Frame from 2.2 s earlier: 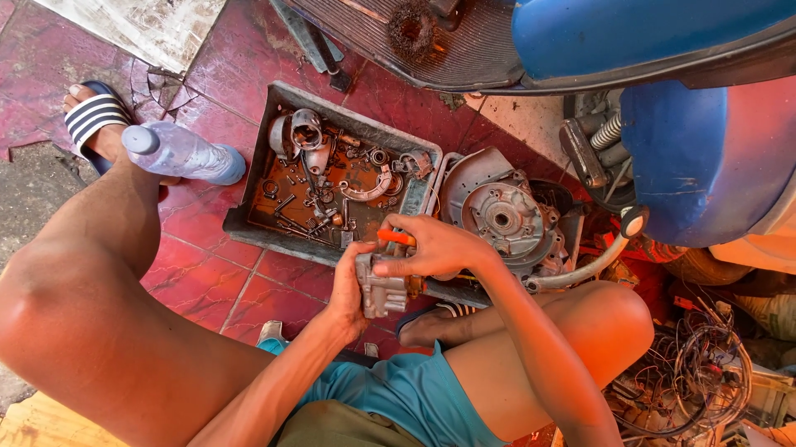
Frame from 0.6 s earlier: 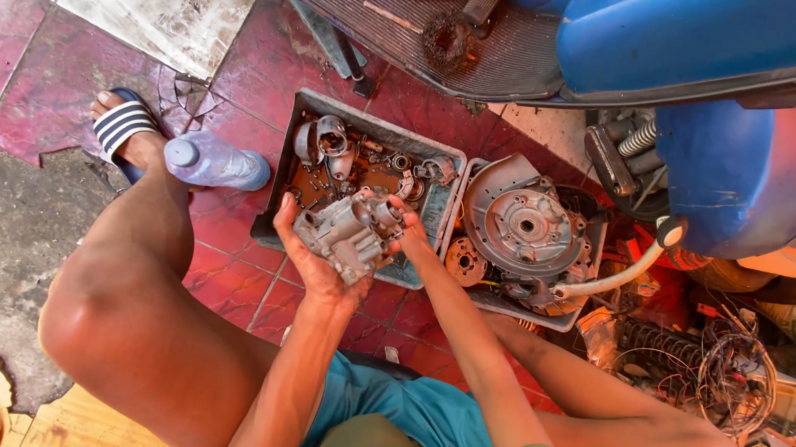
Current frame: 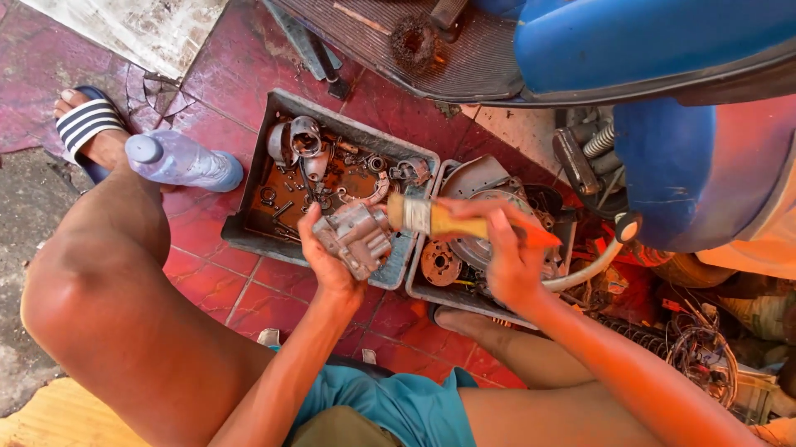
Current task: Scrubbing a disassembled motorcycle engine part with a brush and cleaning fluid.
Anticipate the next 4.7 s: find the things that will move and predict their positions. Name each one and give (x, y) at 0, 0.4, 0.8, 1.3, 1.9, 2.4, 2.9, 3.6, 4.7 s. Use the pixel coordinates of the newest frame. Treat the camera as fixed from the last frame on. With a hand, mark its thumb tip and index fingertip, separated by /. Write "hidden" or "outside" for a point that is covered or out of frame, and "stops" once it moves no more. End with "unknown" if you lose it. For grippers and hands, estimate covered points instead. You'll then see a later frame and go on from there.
grey metal carburetor body: (354, 240) (392, 263) (394, 243) (392, 253) (410, 276) (408, 262) (411, 274) (398, 259) (396, 255)
paintbrush with orange-tipped yellow handle: (466, 223) (470, 277) (508, 260) (480, 256) (488, 232) (476, 263) (488, 238) (483, 260) (488, 266)
left hand: (308, 201)/(361, 195) (359, 220)/(398, 232) (366, 194)/(407, 202) (362, 227)/(396, 217) (385, 243)/(403, 234) (382, 227)/(394, 242) (381, 241)/(409, 237) (362, 228)/(395, 233) (361, 216)/(400, 230)
right hand: (492, 205)/(451, 208) (439, 267)/(433, 253) (478, 237)/(457, 229) (448, 235)/(439, 230) (462, 210)/(437, 214) (449, 239)/(427, 232) (462, 214)/(441, 215) (456, 232)/(434, 226) (456, 236)/(433, 238)

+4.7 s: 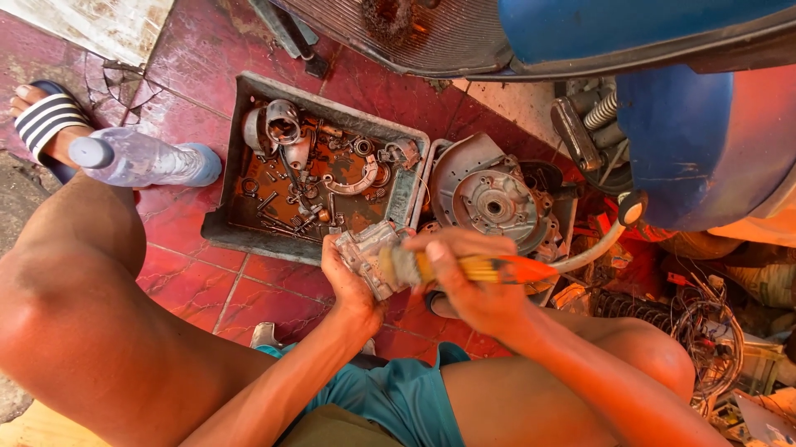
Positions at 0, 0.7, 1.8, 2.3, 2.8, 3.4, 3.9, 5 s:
grey metal carburetor body: (372, 257) (374, 251) (363, 246) (355, 247) (358, 249) (353, 247) (352, 251) (381, 279)
paintbrush with orange-tipped yellow handle: (468, 268) (444, 287) (454, 313) (459, 290) (448, 283) (458, 325) (443, 334) (460, 285)
left hand: (330, 217)/(376, 229) (337, 212)/(373, 210) (313, 229)/(374, 212) (304, 242)/(363, 205) (305, 245)/(367, 208) (319, 238)/(359, 212) (323, 238)/(362, 218) (349, 253)/(388, 241)
right hand: (432, 238)/(408, 240) (415, 263)/(390, 256) (413, 286)/(395, 270) (435, 273)/(404, 263) (420, 270)/(388, 273) (431, 296)/(417, 278) (413, 306)/(396, 286) (427, 268)/(408, 269)

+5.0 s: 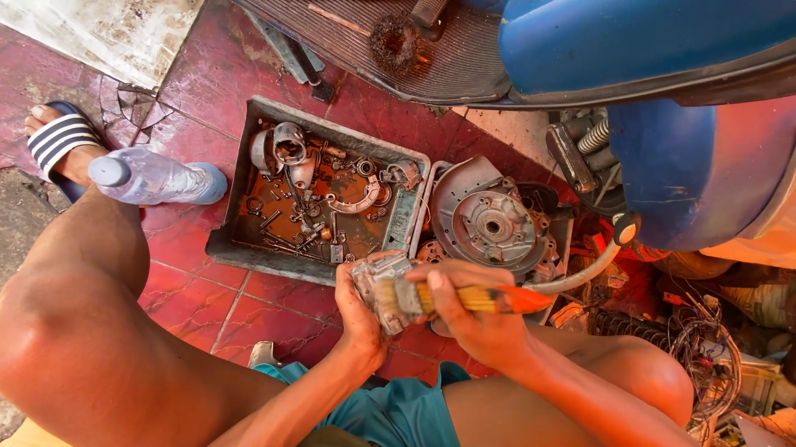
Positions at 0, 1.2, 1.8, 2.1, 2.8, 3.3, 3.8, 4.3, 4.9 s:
grey metal carburetor body: (384, 292) (398, 299) (406, 312) (408, 314) (410, 322) (397, 303) (387, 288) (381, 295) (379, 300)
paintbrush with orange-tipped yellow handle: (464, 298) (471, 269) (488, 242) (492, 242) (482, 251) (499, 269) (479, 301) (494, 278) (500, 300)
left hand: (354, 265)/(392, 254) (365, 269)/(402, 272) (380, 280)/(408, 273) (382, 282)/(414, 274) (384, 286)/(413, 280) (370, 266)/(409, 261) (354, 251)/(383, 260) (353, 254)/(400, 252) (346, 252)/(420, 246)
right hand: (432, 280)/(414, 281) (445, 252)/(423, 257) (466, 229)/(443, 243) (469, 230)/(446, 244) (464, 237)/(433, 254) (468, 245)/(435, 249) (456, 278)/(429, 271) (468, 251)/(434, 252) (468, 272)/(433, 268)

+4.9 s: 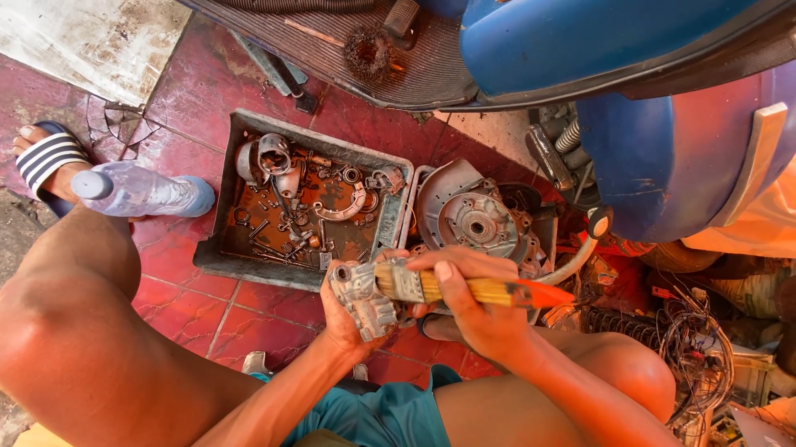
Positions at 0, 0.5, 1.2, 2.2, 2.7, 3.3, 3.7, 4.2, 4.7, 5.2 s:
grey metal carburetor body: (366, 298) (377, 302) (387, 304) (381, 302) (376, 299) (369, 282) stops
paintbrush with orange-tipped yellow handle: (473, 288) (478, 277) (476, 270) (474, 267) (470, 285) (449, 323) (428, 328) (447, 320) (431, 310) (454, 287)
left hand: (332, 253)/(403, 245) (360, 257)/(392, 269) (363, 260)/(410, 271) (354, 257)/(399, 264) (341, 260)/(376, 263) (326, 255)/(368, 252) (324, 252)/(355, 250) (320, 246)/(355, 251) (316, 249)/(349, 255) (328, 250)/(364, 253)
right hand: (441, 262)/(409, 261) (451, 253)/(420, 254) (454, 252)/(425, 261) (456, 254)/(432, 266) (440, 258)/(413, 258) (418, 294)/(398, 279) (393, 304)/(379, 300) (412, 281)/(384, 275) (401, 283)/(376, 284) (425, 265)/(401, 272)

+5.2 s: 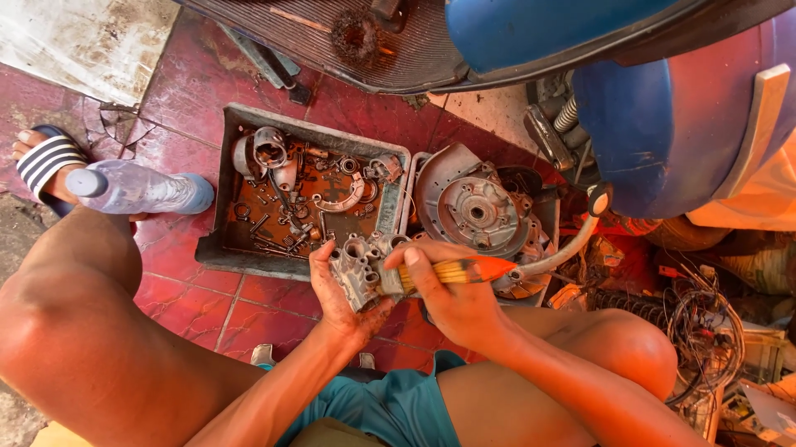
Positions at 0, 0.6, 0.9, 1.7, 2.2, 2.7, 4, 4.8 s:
grey metal carburetor body: (363, 268) (356, 267) (352, 266) (345, 246) (337, 242) (327, 238) (325, 245) (324, 247)
paintbrush with orange-tipped yellow handle: (448, 273) (433, 290) (428, 278) (419, 307) (422, 298) (412, 316) (408, 322) (412, 311)
left hand: (322, 242)/(358, 245) (313, 243)/(346, 247) (304, 245)/(340, 243) (288, 233)/(331, 218) (282, 230)/(339, 205) (278, 240)/(330, 206) (280, 247)/(315, 210) (271, 247)/(323, 215)
right hand: (417, 253)/(393, 261) (398, 264)/(375, 261) (399, 256)/(381, 256) (384, 278)/(362, 270) (396, 275)/(371, 269) (387, 286)/(365, 270) (372, 288)/(362, 278) (382, 283)/(362, 269)

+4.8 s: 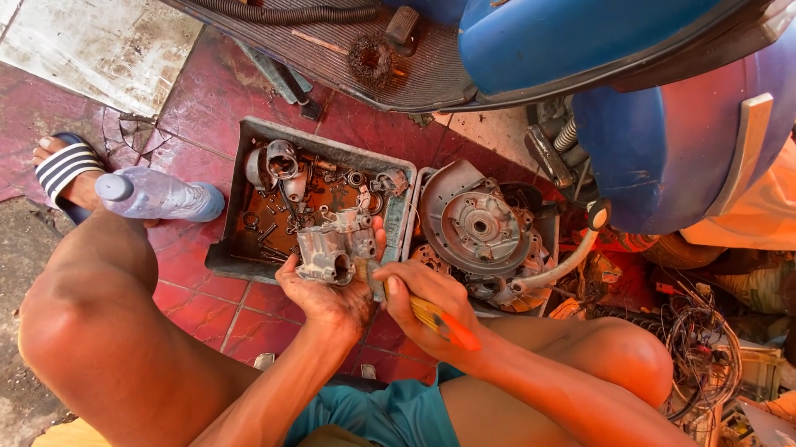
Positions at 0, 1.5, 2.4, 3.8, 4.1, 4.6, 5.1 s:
grey metal carburetor body: (336, 250) (366, 272) (355, 260) (373, 287) (374, 286) stops
paintbrush with orange-tipped yellow handle: (423, 309) (456, 260) (490, 278) (456, 297) stops
left hand: (286, 247)/(336, 219) (315, 242)/(359, 243) (303, 232)/(355, 217) (326, 246)/(361, 255) (326, 253)/(356, 249) (329, 249)/(362, 240) (332, 243)/(360, 244)
right hand: (395, 282)/(376, 268) (434, 230)/(414, 232) (460, 248)/(433, 239) (416, 310)/(407, 252) (419, 299)/(416, 252) (418, 300)/(412, 256) (413, 298)/(406, 246)

